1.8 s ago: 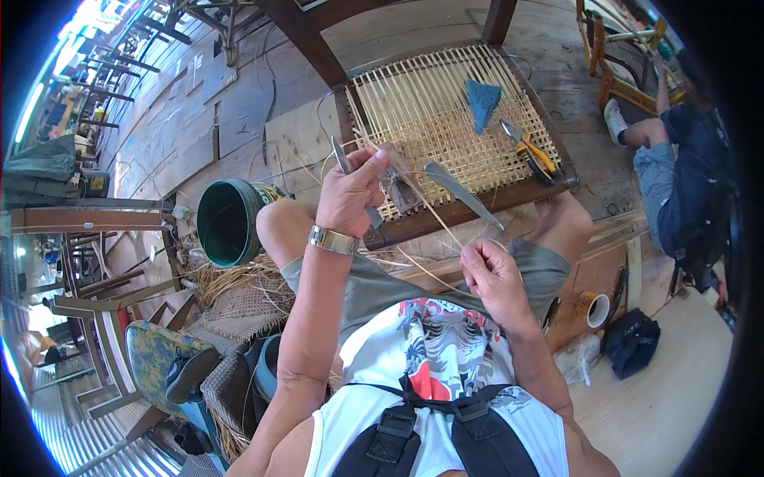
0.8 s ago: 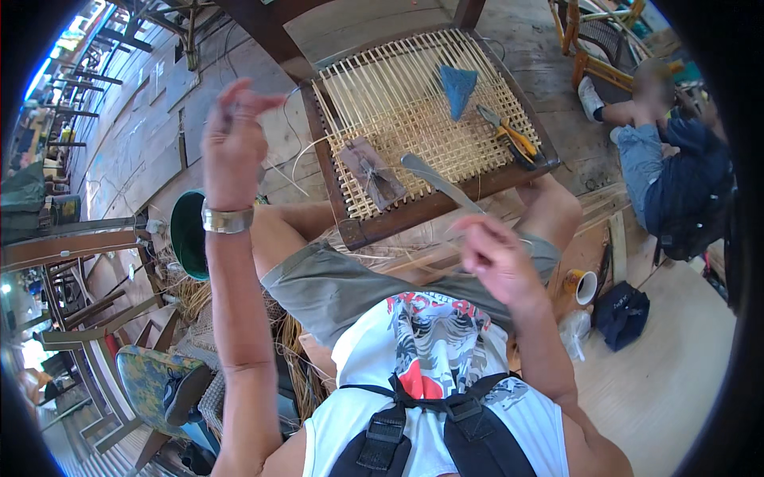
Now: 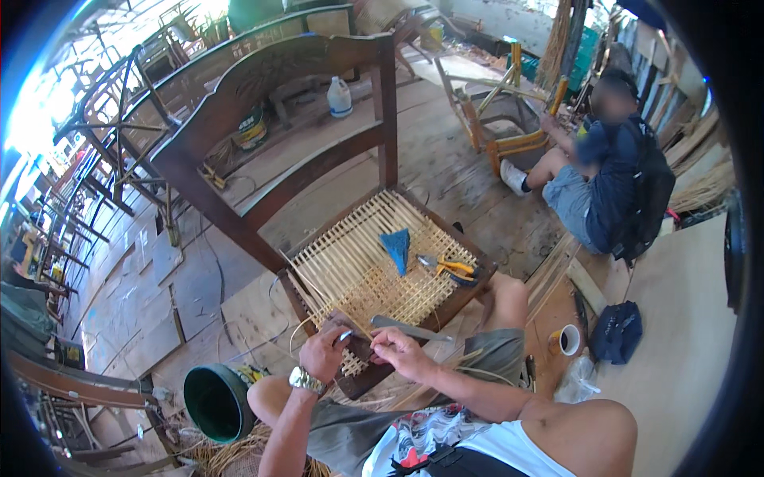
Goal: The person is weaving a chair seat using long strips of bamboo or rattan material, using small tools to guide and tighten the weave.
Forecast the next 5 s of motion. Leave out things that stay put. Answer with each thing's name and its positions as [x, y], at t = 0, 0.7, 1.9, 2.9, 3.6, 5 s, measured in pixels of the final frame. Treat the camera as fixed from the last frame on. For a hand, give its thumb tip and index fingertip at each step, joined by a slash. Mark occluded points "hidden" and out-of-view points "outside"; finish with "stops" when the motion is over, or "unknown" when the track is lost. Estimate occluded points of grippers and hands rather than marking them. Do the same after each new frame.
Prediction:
long thin rattan strip: [362, 335] [462, 344] [454, 357] [356, 345] [341, 328] [344, 337]
small curved metal blade: [343, 337] [207, 316] hidden [245, 308] [328, 349] hidden
left hand: [346, 340]/[346, 332] [196, 330]/[192, 324] [140, 408]/[123, 397] [265, 299]/[266, 298] [322, 353]/[321, 346] [295, 327]/[298, 328]
right hand: [376, 349]/[373, 347] [382, 334]/[378, 332] [438, 328]/[432, 329] [398, 367]/[399, 368] [367, 343]/[370, 343] [362, 347]/[367, 352]

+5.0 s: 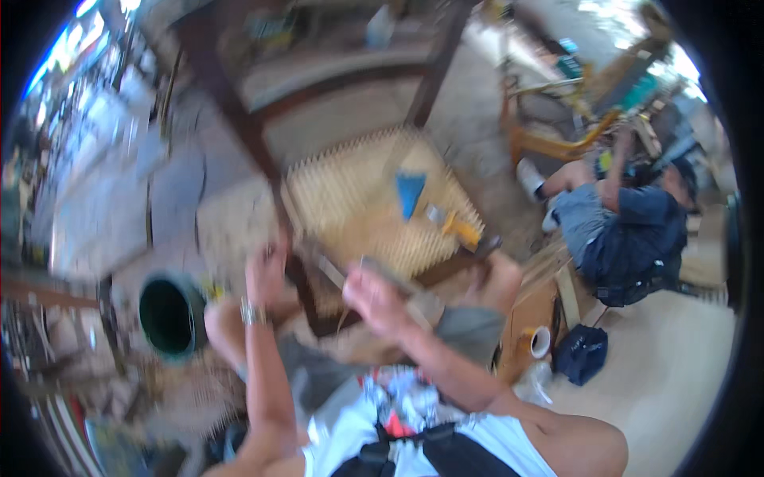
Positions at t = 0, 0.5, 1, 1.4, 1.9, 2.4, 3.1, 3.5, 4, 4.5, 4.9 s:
long thin rattan strip: [328, 270] [329, 260] [327, 260] [335, 270] [344, 274] [344, 278] [374, 325] [383, 343] [435, 296] [377, 352] [324, 255]
small curved metal blade: hidden [263, 222] [262, 230] [286, 242] [316, 256] [317, 255] [314, 254] [314, 248] [342, 289] [309, 266] [266, 217]
left hand: [275, 245]/[277, 246] [284, 212]/[285, 213] [263, 235]/[273, 248] [296, 257]/[295, 268] [308, 258]/[298, 271] [315, 256]/[301, 270] [313, 258]/[299, 271] [310, 253]/[298, 259] [360, 302]/[350, 298] [331, 272]/[329, 270] [283, 217]/[283, 218]
right hand: [347, 286]/[350, 293] [355, 283]/[357, 284] [351, 281]/[354, 284] [356, 285]/[358, 287] [359, 286]/[362, 287] [356, 294]/[359, 299] [343, 274]/[343, 283] [373, 312]/[380, 320] [447, 311]/[444, 325] [367, 288]/[372, 294] [351, 278]/[355, 278]

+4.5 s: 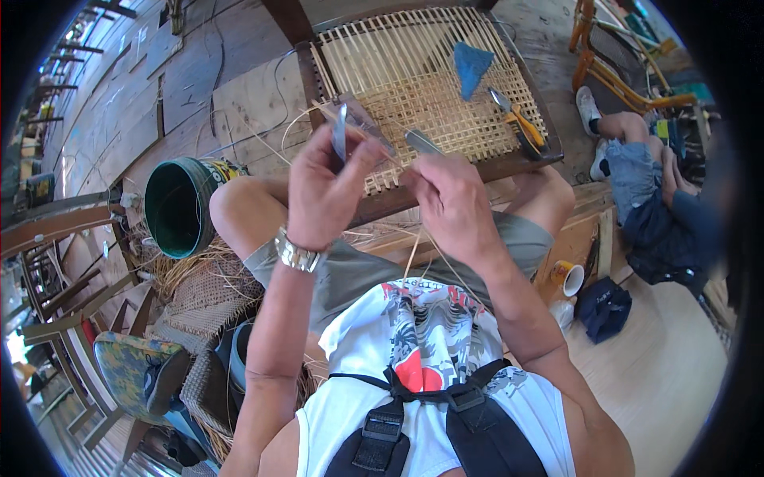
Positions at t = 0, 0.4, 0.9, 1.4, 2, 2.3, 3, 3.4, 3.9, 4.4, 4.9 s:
long thin rattan strip: [413, 253] [360, 129] [357, 125] [362, 129] [372, 150] [373, 154] [459, 262] [488, 215] [438, 222] [525, 278] [488, 266]
small curved metal blade: [340, 135] [291, 85] [283, 69] [285, 70] [326, 132] [349, 134] [340, 126] [349, 187] [382, 191] [414, 196] [446, 201]
left hand: [368, 144]/[366, 143] [312, 86]/[312, 87] [304, 63]/[303, 65] [306, 70]/[306, 71] [314, 133]/[310, 143] [339, 139]/[328, 145] [339, 136]/[329, 137] [374, 188]/[367, 199] [308, 139]/[331, 126] [510, 169]/[504, 162] [468, 213]/[463, 211]
right hand: [411, 171]/[416, 179] [392, 157]/[396, 159] [395, 165]/[403, 170] [397, 172]/[402, 174] [382, 173]/[382, 179] [383, 172]/[383, 178] [483, 303]/[486, 309] [501, 245]/[492, 251] [478, 248]/[479, 245] [517, 323]/[518, 322] [507, 328]/[516, 321]

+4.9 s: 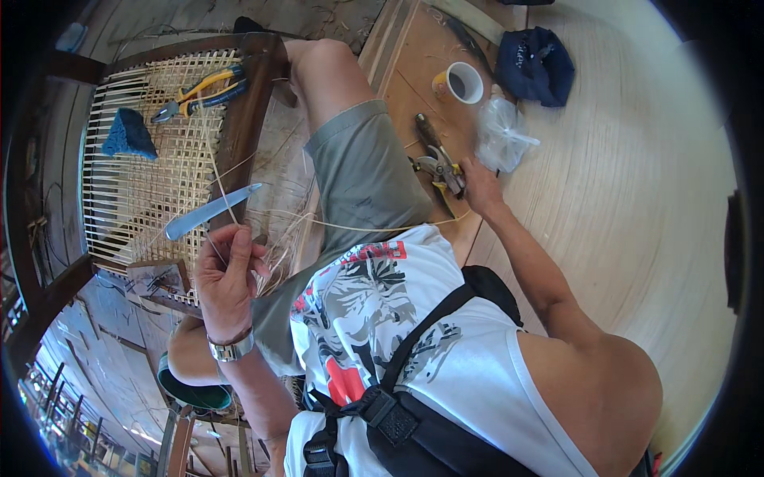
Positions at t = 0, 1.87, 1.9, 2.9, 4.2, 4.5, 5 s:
long thin rattan strip: [322, 223] [198, 207] [198, 209] [230, 181] [207, 169] [204, 173] [193, 159]
small curved metal blade: [218, 254] [207, 264] [205, 265] [213, 255] [197, 231] [188, 220] [180, 215]
white-handled knife: hidden [265, 216] [264, 220] [273, 226] [229, 150] [226, 149] [243, 193]
left hand: [241, 232]/[245, 227] [220, 252]/[231, 243] [219, 252]/[230, 243] [236, 243]/[244, 235] [213, 217]/[219, 206] [196, 200]/[210, 189] [194, 207]/[211, 202]
right hand: [464, 182]/[464, 167] [243, 198]/[241, 205] [237, 196]/[238, 210] [253, 221]/[236, 220] [189, 167]/[195, 158] [194, 147]/[197, 141] [220, 189]/[204, 186]

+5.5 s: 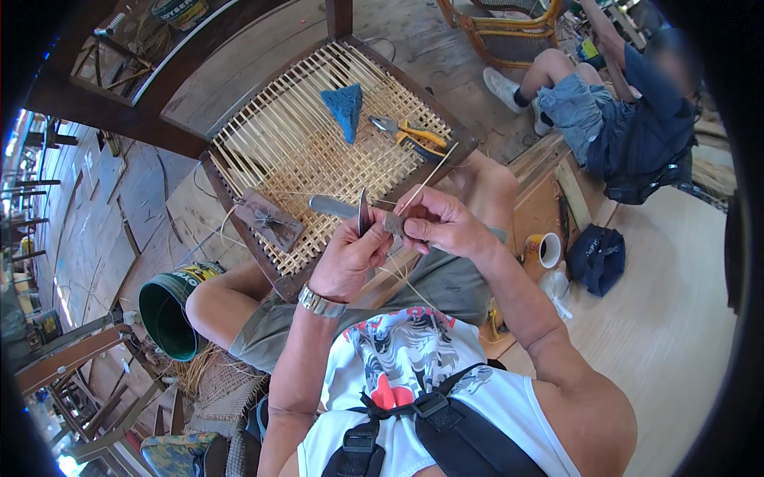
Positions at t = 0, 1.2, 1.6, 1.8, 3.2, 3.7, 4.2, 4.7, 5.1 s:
long thin rattan strip: [418, 193] [396, 224] [394, 234] [387, 230] [371, 238] [392, 256] [397, 249] [407, 233] [402, 268]
small curved metal blade: [363, 216] [366, 259] [366, 266] [358, 262] [342, 264] [353, 266] [362, 282] [367, 276] [380, 293]
white-handled knife: [412, 233] [448, 246] [473, 193] [462, 220] [495, 241] [420, 256] [447, 267] [422, 288] [436, 278]
left hand: [388, 222]/[393, 227] [380, 254]/[374, 258] [378, 262]/[372, 265] [373, 257]/[368, 258] [362, 268]/[370, 275] [376, 271]/[381, 280] [379, 273]/[381, 285] [380, 267]/[379, 279] [386, 289]/[383, 286]
right hand: [408, 225]/[397, 216] [440, 219]/[428, 215] [472, 152]/[464, 152] [473, 175]/[450, 177] [488, 191]/[469, 178] [411, 240]/[397, 235] [439, 228]/[421, 219] [410, 266]/[391, 251] [423, 252]/[407, 245]

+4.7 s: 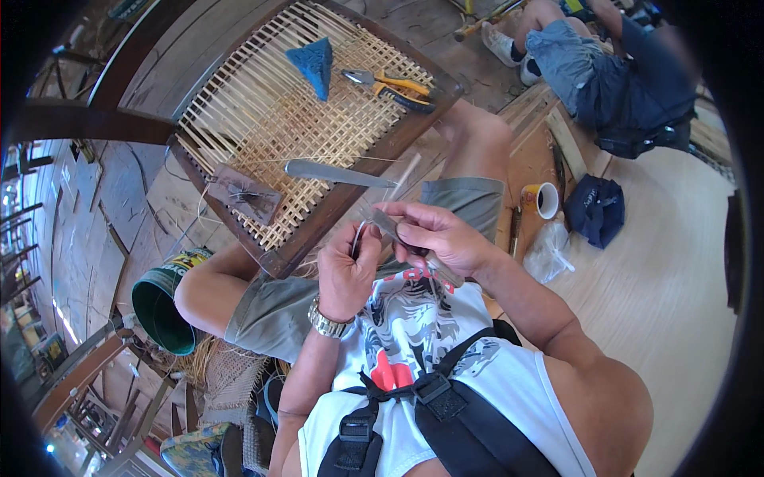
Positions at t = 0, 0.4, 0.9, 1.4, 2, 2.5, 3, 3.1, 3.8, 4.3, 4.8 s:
long thin rattan strip: [396, 191] [395, 228] [327, 223] [311, 191] [399, 99] [388, 145] [378, 97] [368, 93] [412, 111] [418, 98] [386, 101]
small curved metal blade: [357, 241] [373, 258] [304, 263] [306, 230] [212, 196] [232, 164] [217, 388] [264, 401] [256, 288] [271, 143] [258, 144]
brown wooden block with blades: [245, 194] [245, 194] [245, 194] [245, 194] [245, 194] [260, 194] [240, 403] [283, 410] hidden hidden hidden
white-handled knife: [418, 249] [433, 237] [531, 214] hidden hidden hidden hidden hidden hidden hidden hidden
blue triangular sponge: [313, 64] [313, 64] [313, 64] [313, 64] [313, 64] [313, 64] [313, 64] [313, 64] [313, 64] [313, 64] [251, 117]
left hand: [370, 230]/[371, 243] [379, 253]/[375, 251] [325, 256]/[334, 260] [351, 215]/[343, 212] [231, 180]/[202, 211] [257, 158]/[217, 186] [234, 384]/[221, 377] [276, 397]/[264, 398] [306, 408]/[297, 403] [302, 146]/[230, 127] [254, 149]/[238, 138]
right hand: [402, 226]/[380, 211] [416, 209]/[398, 204] [522, 184]/[522, 179] [507, 198]/[510, 182] [410, 131]/[400, 127] [406, 170]/[399, 169] [407, 128]/[395, 120] [390, 123]/[377, 116] [432, 134]/[424, 131] [427, 126]/[421, 120] [403, 120]/[397, 116]

